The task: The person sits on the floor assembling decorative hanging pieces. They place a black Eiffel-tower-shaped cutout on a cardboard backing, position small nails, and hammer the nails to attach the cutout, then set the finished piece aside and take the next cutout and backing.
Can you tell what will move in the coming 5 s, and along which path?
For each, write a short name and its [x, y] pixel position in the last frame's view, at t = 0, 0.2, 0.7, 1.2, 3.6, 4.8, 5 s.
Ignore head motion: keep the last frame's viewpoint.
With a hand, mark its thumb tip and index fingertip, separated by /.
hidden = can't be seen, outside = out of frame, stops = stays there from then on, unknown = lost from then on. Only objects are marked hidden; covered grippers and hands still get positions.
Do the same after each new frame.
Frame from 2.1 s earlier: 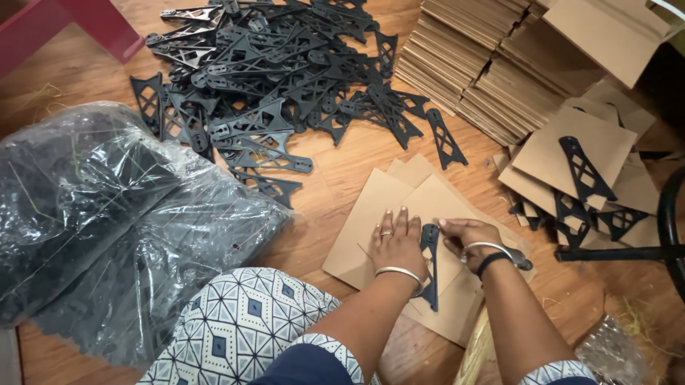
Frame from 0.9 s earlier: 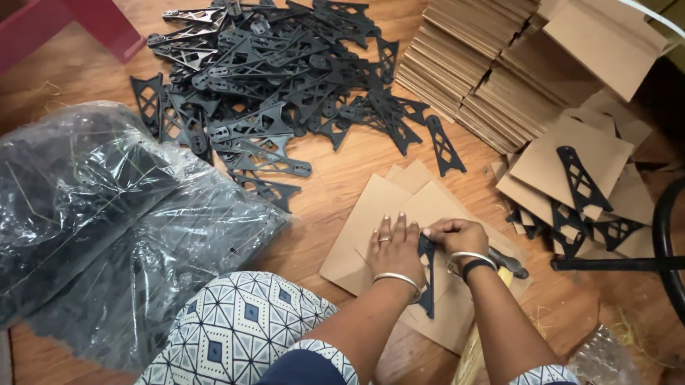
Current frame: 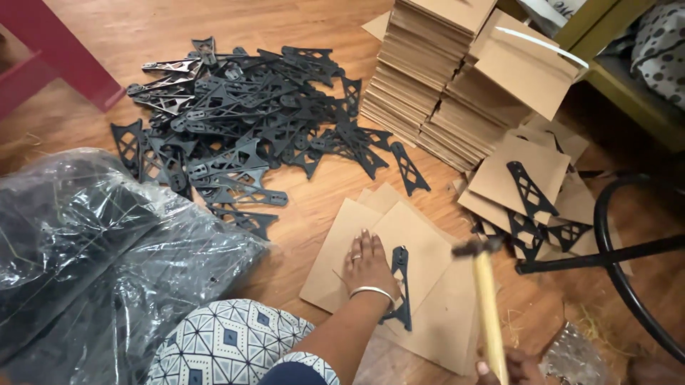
wooden-handled hammer: [475, 299] [481, 292] [466, 294] [445, 294] [441, 281] stops
left hand: [399, 282]/[372, 234] [395, 283]/[371, 236] [395, 282]/[369, 233] [394, 282]/[368, 235] [392, 278]/[370, 231] [391, 271]/[364, 228] [391, 269]/[364, 229]

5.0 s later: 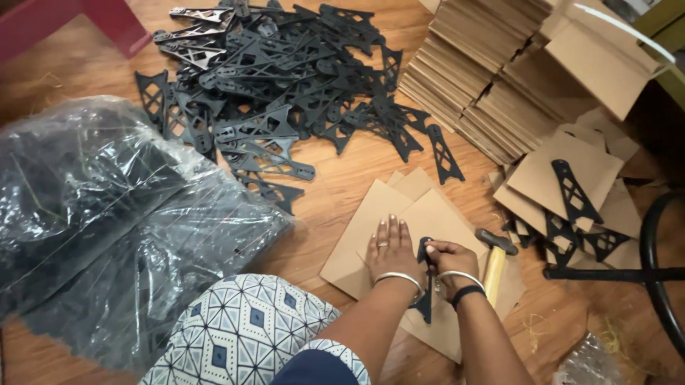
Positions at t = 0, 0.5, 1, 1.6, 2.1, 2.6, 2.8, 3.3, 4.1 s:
wooden-handled hammer: [491, 283] [491, 283] [491, 283] [530, 331] [497, 323] [493, 331] [542, 333] [532, 347] [554, 347]
small metal nail: [428, 248] [431, 249] [433, 249] [439, 262] stops
left hand: [424, 264]/[399, 219] [421, 268]/[400, 216] [420, 273]/[400, 218] [426, 273]/[405, 220] [423, 291]/[406, 226] [417, 282]/[407, 226] [426, 289]/[409, 225] [422, 293]/[408, 231] [417, 293]/[401, 230]
right hand: [427, 247]/[427, 244] [429, 248]/[429, 246] [435, 249]/[436, 247] [502, 336]/[503, 342] [489, 372]/[489, 365] outside/[489, 377] [486, 366]/[502, 358] [498, 362]/[518, 354] [490, 378]/[501, 371]

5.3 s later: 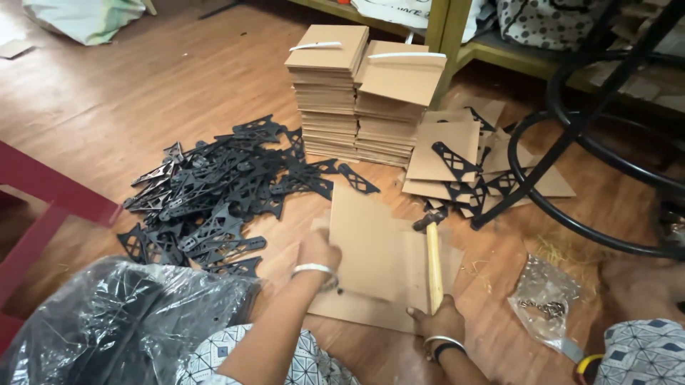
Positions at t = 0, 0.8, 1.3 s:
wooden-handled hammer: [435, 267] [439, 257] [417, 290]
square cardboard backing: [361, 242] [361, 268] [361, 268]
left hand: [330, 248]/[331, 240] [362, 304]/[329, 260] [360, 304]/[327, 261]
right hand: [411, 309]/[435, 311] [429, 303]/[443, 296] [424, 337]/[442, 324]

